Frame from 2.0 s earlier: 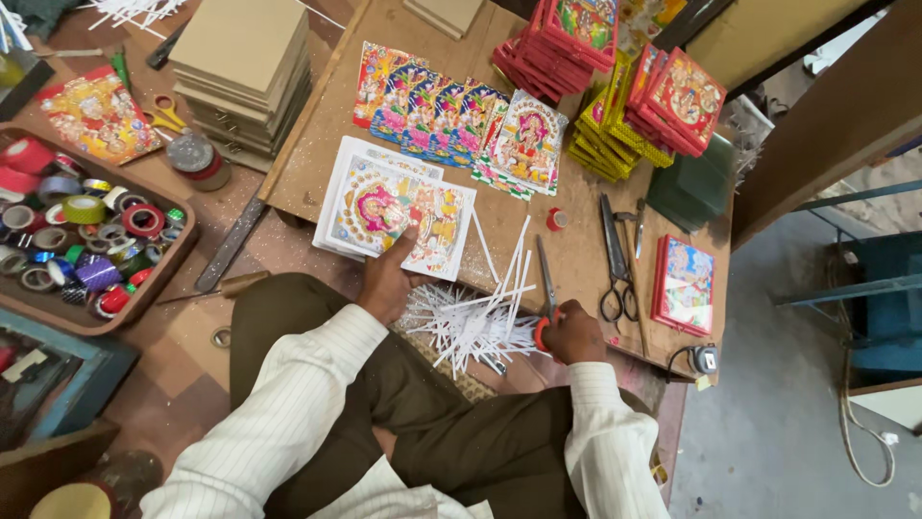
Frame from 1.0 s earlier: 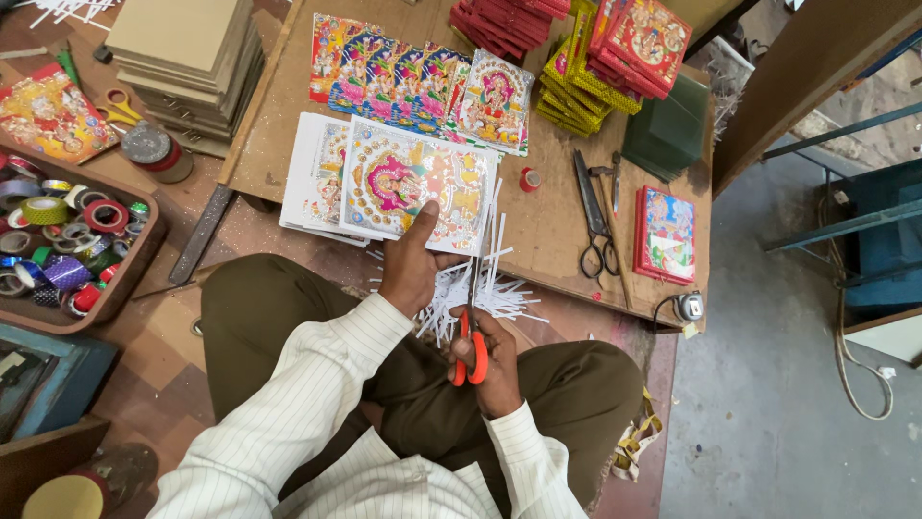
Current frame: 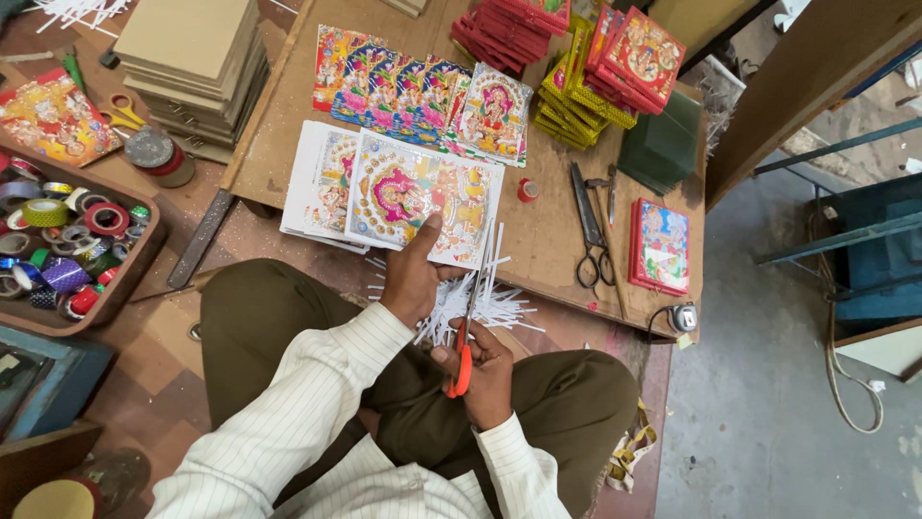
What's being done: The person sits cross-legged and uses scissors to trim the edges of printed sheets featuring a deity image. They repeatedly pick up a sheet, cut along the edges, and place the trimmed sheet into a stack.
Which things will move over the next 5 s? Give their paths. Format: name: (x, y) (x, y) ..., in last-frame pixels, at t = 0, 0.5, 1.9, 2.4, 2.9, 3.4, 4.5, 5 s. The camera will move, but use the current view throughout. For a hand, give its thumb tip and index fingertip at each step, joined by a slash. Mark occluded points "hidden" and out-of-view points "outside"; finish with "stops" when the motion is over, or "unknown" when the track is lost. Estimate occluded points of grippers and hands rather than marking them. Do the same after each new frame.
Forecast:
orange-handled scissors: (467, 323) (479, 313) (484, 317) (542, 282) (527, 277) (478, 335) stops
printed deity sheet: (424, 199) (439, 218) (444, 243) (447, 243) (443, 236) (423, 192) (431, 205) (431, 206)
left hand: (435, 219)/(452, 217) (446, 240)/(457, 237) (450, 264)/(463, 261) (443, 269)/(457, 264) (430, 253)/(440, 243) (412, 216)/(416, 207) (421, 229)/(423, 216) (420, 229)/(423, 217)
right hand: (437, 352)/(450, 325) (459, 335)/(461, 314) (457, 330)/(465, 312) (504, 300)/(517, 283) (485, 294)/(505, 273) (457, 379)/(461, 341) (446, 371)/(456, 345) (444, 369)/(455, 345)

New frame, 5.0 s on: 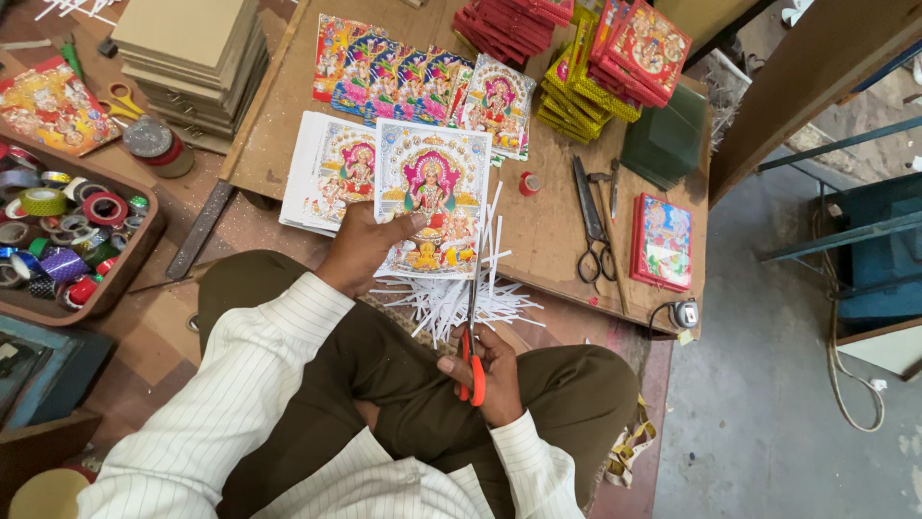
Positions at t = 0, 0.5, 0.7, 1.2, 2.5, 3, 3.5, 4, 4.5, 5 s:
orange-handled scissors: (471, 329) (470, 329) (469, 331) (479, 317) (483, 307) (502, 289) (547, 255) (535, 262) (466, 325) (468, 314)
printed deity sheet: (431, 199) (435, 198) (435, 199) (449, 221) (457, 241) (453, 255) (448, 268) (448, 211) (415, 180) (420, 190)
left hand: (420, 222)/(423, 209) (423, 221)/(425, 210) (424, 222)/(427, 211) (436, 240)/(440, 230) (441, 256)/(446, 251) (437, 271)/(441, 266) (420, 256)/(428, 251) (450, 243)/(461, 245) (414, 209)/(434, 202) (418, 217)/(440, 216)
right hand: (443, 362)/(455, 338) (439, 359)/(453, 336) (440, 363)/(453, 336) (447, 341)/(461, 322) (453, 319)/(463, 302) (467, 308)/(483, 287) (504, 283)/(525, 259) (488, 262)/(507, 253) (440, 362)/(449, 330) (437, 343)/(450, 323)

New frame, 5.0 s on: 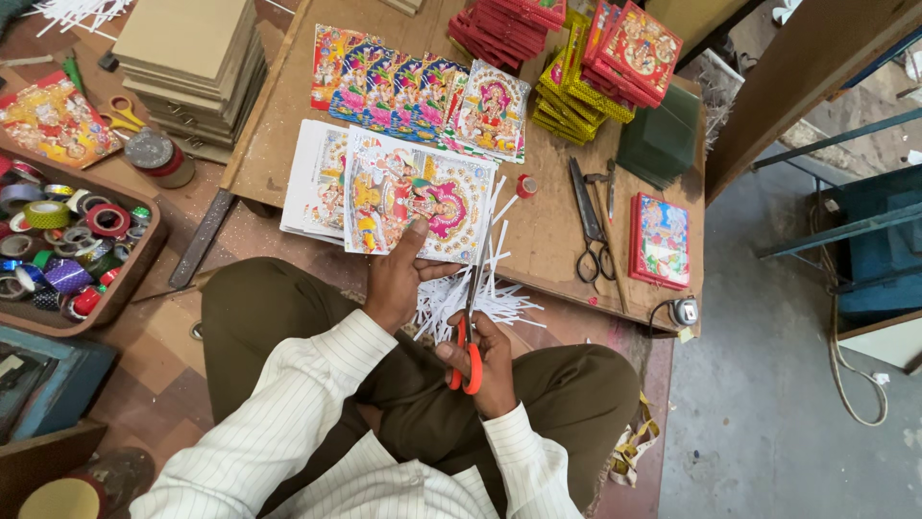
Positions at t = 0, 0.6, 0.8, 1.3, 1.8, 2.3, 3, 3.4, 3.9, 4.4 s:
orange-handled scissors: (470, 317) (469, 316) (470, 316) (471, 317) (472, 318) (473, 316) (478, 307) (484, 310) (535, 277) (522, 285)
printed deity sheet: (419, 195) (423, 197) (424, 198) (427, 201) (429, 204) (435, 206) (441, 221) (444, 233) (441, 239) (435, 244)
left hand: (417, 222)/(439, 220) (422, 228)/(437, 220) (423, 228)/(437, 220) (424, 231)/(443, 228) (427, 233)/(443, 227) (432, 235)/(449, 234) (437, 247)/(452, 245) (439, 259)/(449, 249) (432, 264)/(449, 265) (422, 249)/(431, 240)
right hand: (439, 347)/(451, 326) (439, 346)/(451, 325) (442, 346)/(453, 323) (441, 347)/(453, 325) (441, 345)/(455, 326) (442, 340)/(456, 323) (447, 326)/(461, 313) (454, 320)/(465, 301) (494, 297)/(511, 281) (472, 293)/(495, 280)

